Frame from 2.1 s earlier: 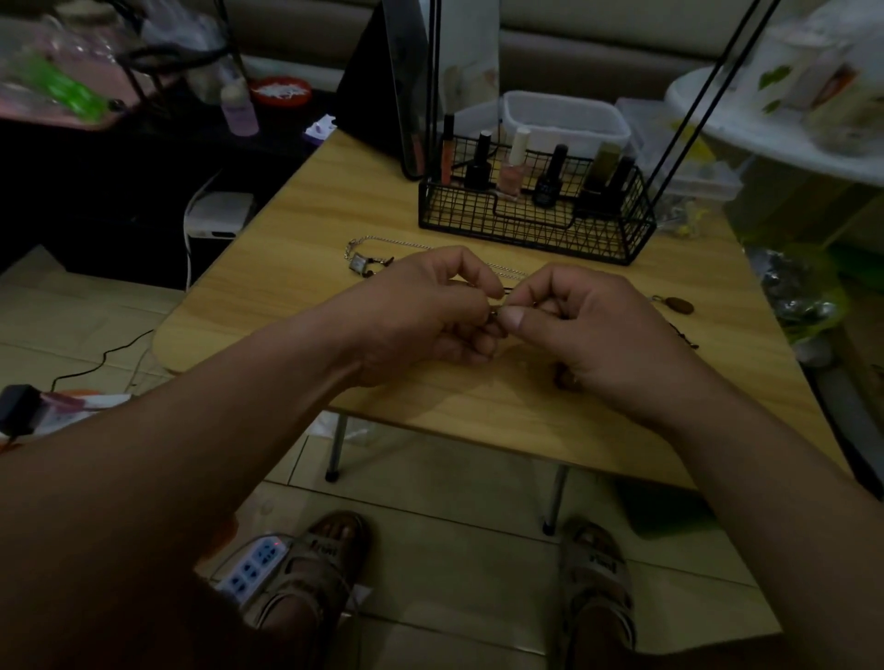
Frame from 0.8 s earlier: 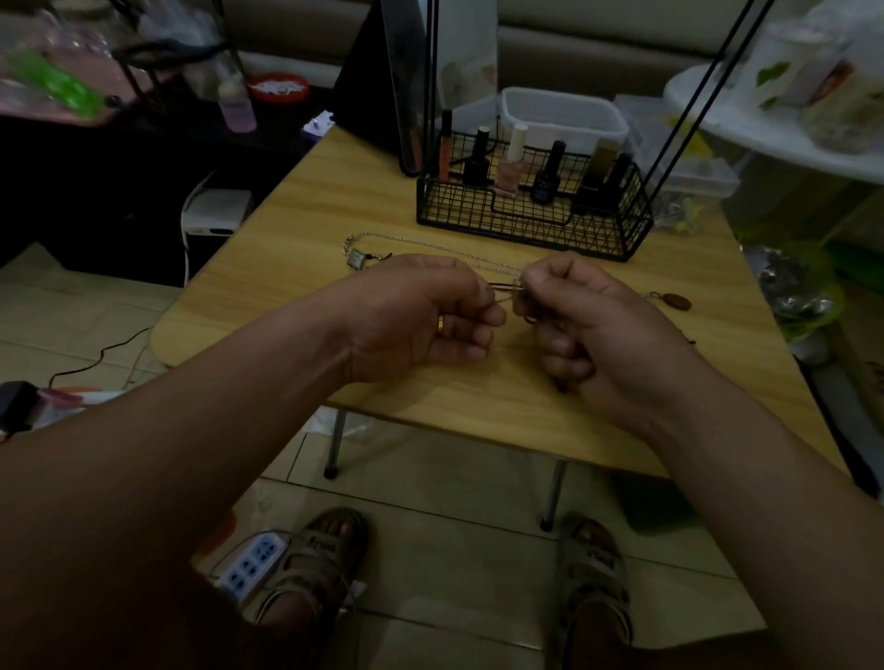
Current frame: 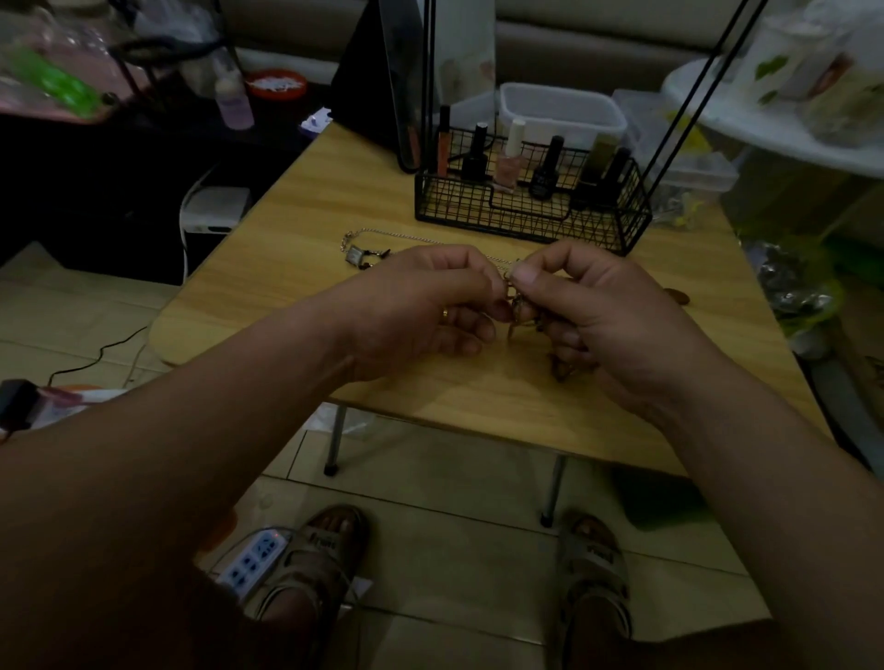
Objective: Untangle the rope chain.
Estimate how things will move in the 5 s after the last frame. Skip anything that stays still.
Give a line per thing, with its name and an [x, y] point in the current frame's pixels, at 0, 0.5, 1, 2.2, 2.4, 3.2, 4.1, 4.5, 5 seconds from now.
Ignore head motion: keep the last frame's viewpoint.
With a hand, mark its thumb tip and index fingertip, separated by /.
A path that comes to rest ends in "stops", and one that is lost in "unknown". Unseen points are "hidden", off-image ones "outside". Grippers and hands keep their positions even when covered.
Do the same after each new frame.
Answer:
gold rope chain with white starfish pendant: [512, 297] [512, 292] [503, 294] [506, 313] [512, 314] [507, 310] [497, 308] [502, 308] [499, 295]
left hand: [497, 295]/[503, 295] [492, 269]/[492, 275] [452, 241]/[457, 230] [484, 308]/[494, 322] [494, 318]/[500, 326] [481, 321]/[492, 320] [488, 317]/[487, 308] [483, 289]/[483, 293] [479, 299]/[509, 271]
right hand: [519, 270]/[521, 280] [525, 269]/[519, 279] [513, 290]/[526, 313] [511, 294]/[514, 315] [510, 291]/[517, 312] [524, 304]/[516, 298] [506, 303]/[504, 315] [522, 307]/[510, 328] [515, 297]/[515, 309]

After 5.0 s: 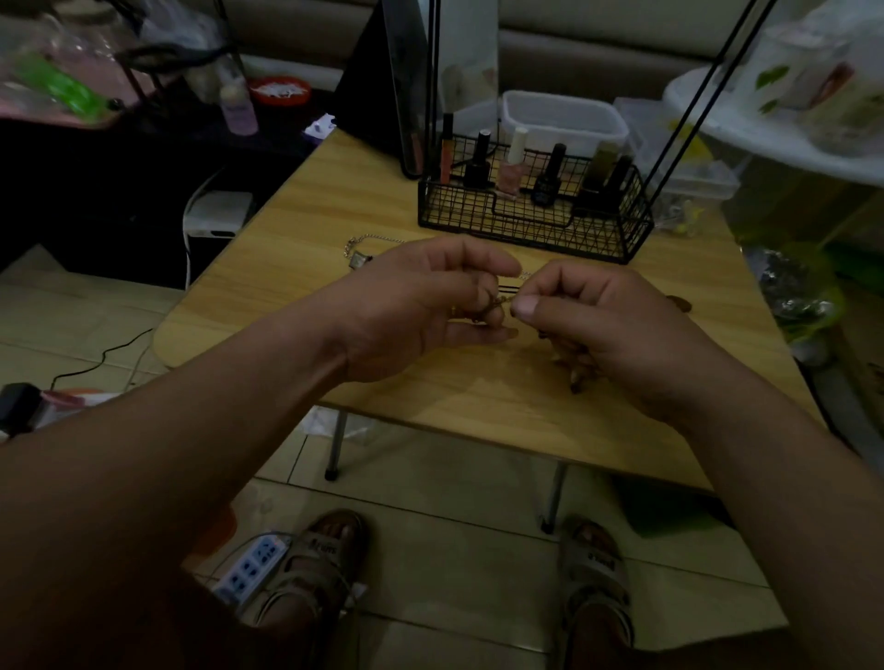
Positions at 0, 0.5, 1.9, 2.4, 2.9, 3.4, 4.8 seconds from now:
left hand: [482, 306]/[512, 278] [488, 277]/[493, 284] [492, 284]/[515, 263] [474, 282]/[492, 262] [497, 310]/[491, 305] [495, 300]/[496, 307] [495, 313]/[495, 314]

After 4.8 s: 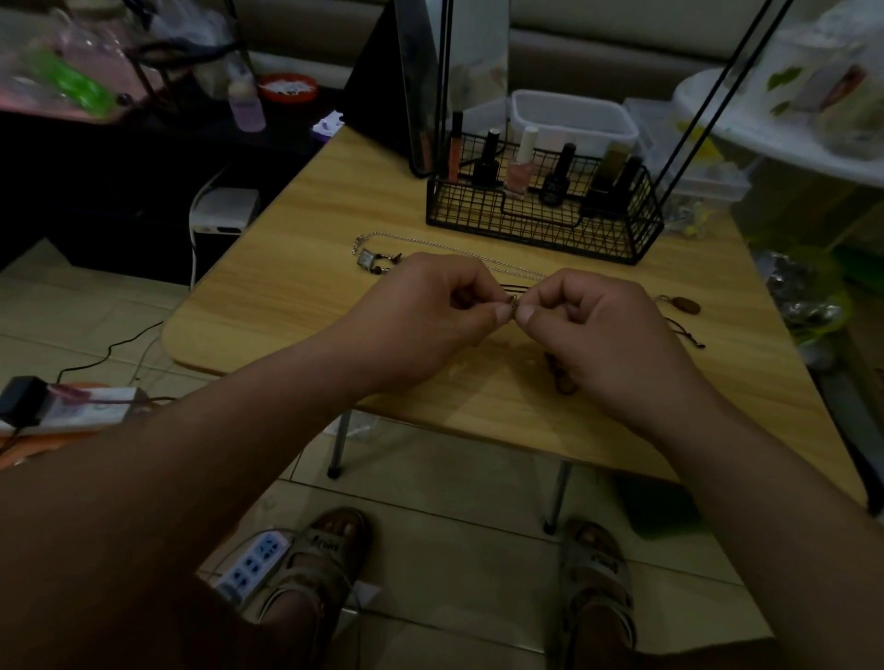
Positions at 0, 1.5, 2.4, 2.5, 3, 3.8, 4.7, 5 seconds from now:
gold rope chain with white starfish pendant: [514, 309] [507, 311] [503, 323] [502, 324] [501, 321] [503, 304] [509, 309] [510, 316]
left hand: [505, 312]/[504, 313] [496, 311]/[508, 294] [497, 308]/[500, 311] [495, 308]/[499, 312] [494, 310]/[493, 313] [484, 278]/[487, 294] [498, 303]/[498, 316] [499, 312]/[498, 318]
right hand: [519, 308]/[518, 316] [512, 316]/[513, 322] [507, 322]/[514, 326] [508, 321]/[511, 326] [503, 318]/[511, 318] [517, 293]/[511, 306] [511, 311]/[511, 316] [512, 316]/[514, 320]

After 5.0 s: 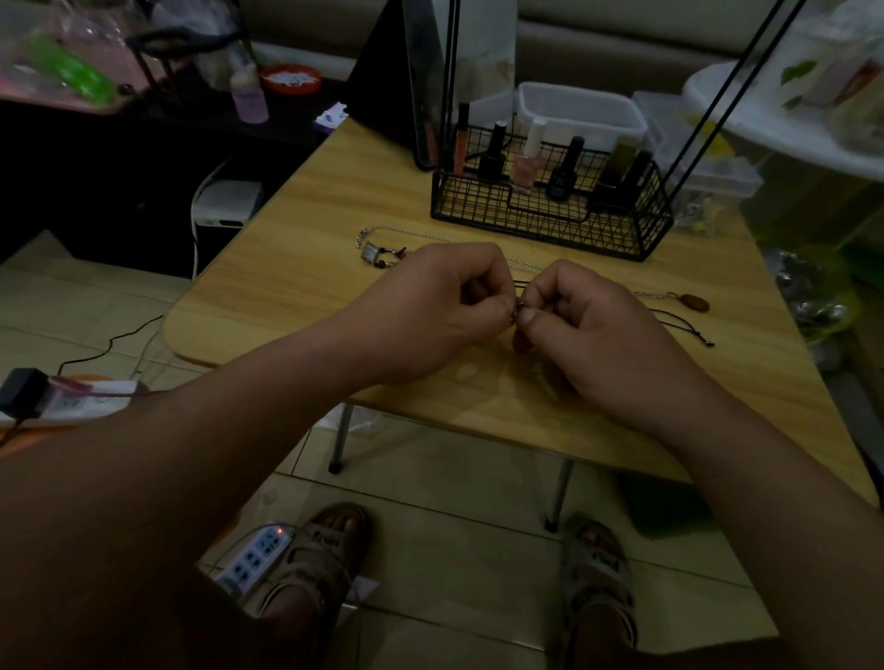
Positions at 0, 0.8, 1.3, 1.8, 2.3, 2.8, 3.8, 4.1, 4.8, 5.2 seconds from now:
gold rope chain with white starfish pendant: [517, 312] [513, 313] [502, 318] [507, 312] [507, 299] [514, 302] [519, 306] [526, 305] [513, 298] [529, 285]
left hand: [506, 308]/[504, 313] [500, 309]/[499, 317] [495, 307]/[496, 313] [491, 298]/[495, 307] [497, 305]/[493, 303] [498, 306]/[499, 285] [504, 302]/[497, 302] [503, 296]/[493, 294] [492, 293]/[486, 285] [502, 296]/[515, 279]
right hand: [519, 312]/[521, 316] [523, 310]/[519, 322] [505, 328]/[510, 303] [520, 301]/[519, 305] [522, 310]/[516, 295] [522, 307]/[526, 299] [532, 297]/[530, 292] [542, 291]/[536, 288] [520, 304]/[522, 302] [545, 285]/[534, 292]

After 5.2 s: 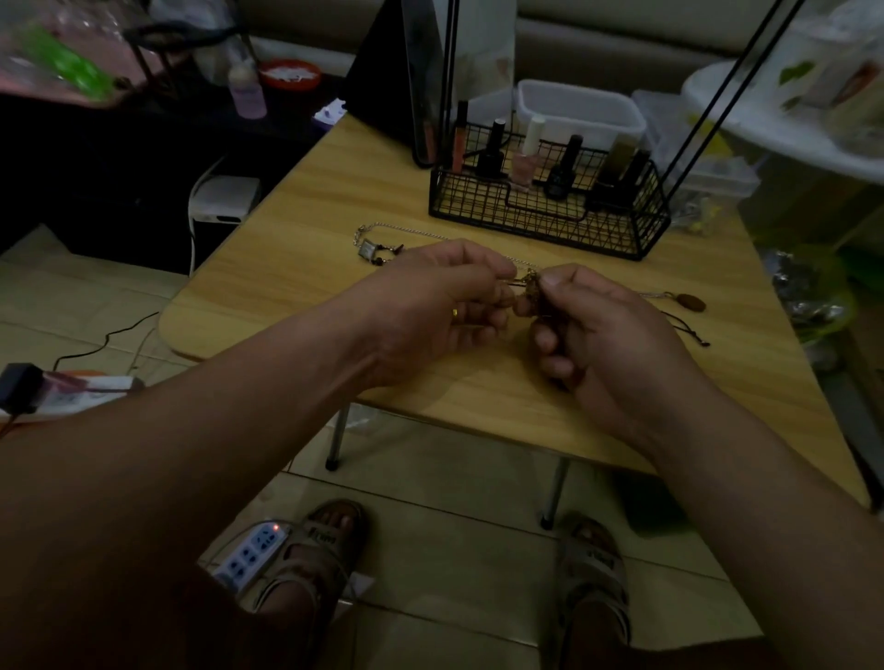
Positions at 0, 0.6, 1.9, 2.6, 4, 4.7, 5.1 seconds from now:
gold rope chain with white starfish pendant: [526, 283] [518, 311] [508, 331] [512, 338] [500, 273] [524, 356] [546, 318]
left hand: [498, 294]/[512, 277] [503, 291]/[506, 307] [486, 272]/[491, 288] [447, 246]/[491, 265] [441, 236]/[439, 293] [501, 339]/[513, 285] [520, 285]/[519, 305]
right hand: [541, 284]/[531, 290] [543, 278]/[520, 287] [557, 280]/[549, 271] [589, 269]/[576, 272] [564, 315]/[546, 307] [551, 345]/[547, 324] [560, 341]/[547, 307]

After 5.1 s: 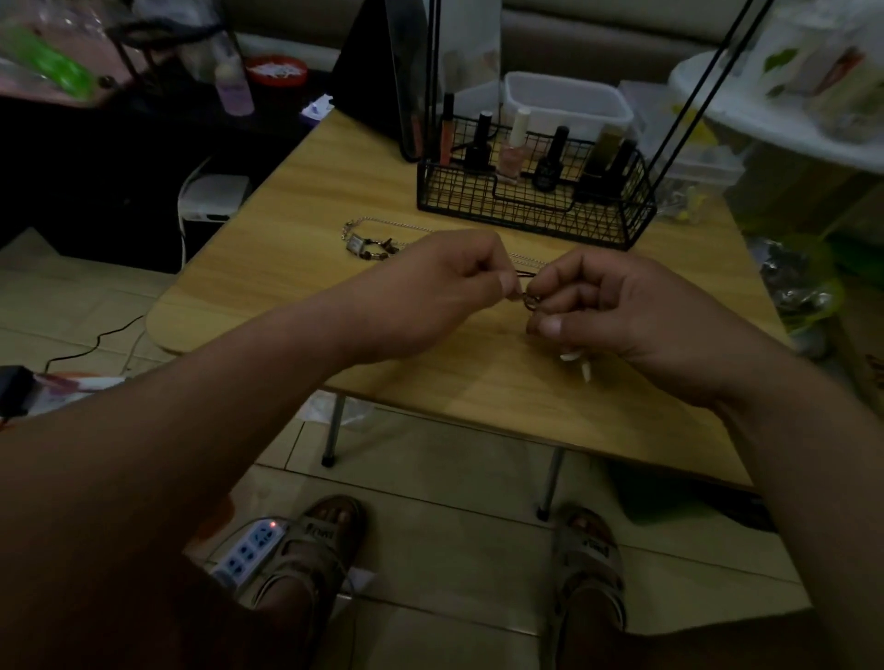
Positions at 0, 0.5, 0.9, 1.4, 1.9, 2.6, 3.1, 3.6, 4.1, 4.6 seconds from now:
gold rope chain with white starfish pendant: [526, 304] [505, 304] [486, 325] [493, 283] [516, 327] [527, 321] stops
black cord necklace with round pendant: [533, 298] [533, 298] [533, 298] [533, 298] [533, 298] [533, 298] [533, 298] [557, 307] [533, 293] [522, 285]
left hand: [506, 275]/[506, 295] [458, 267]/[489, 284] [428, 302]/[459, 296] [403, 268]/[405, 285] [385, 275]/[365, 293] [387, 232]/[378, 223] [519, 268]/[531, 255] [535, 301]/[538, 293] [517, 255]/[519, 258] [484, 255]/[493, 259]
right hand: [546, 329]/[534, 296] [566, 329]/[555, 278] [609, 305]/[585, 265] [611, 313]/[612, 315] [666, 331]/[657, 335] [589, 289]/[600, 288] [567, 307]/[560, 281] [563, 315]/[560, 287] [554, 310]/[563, 310] [606, 259]/[611, 245]

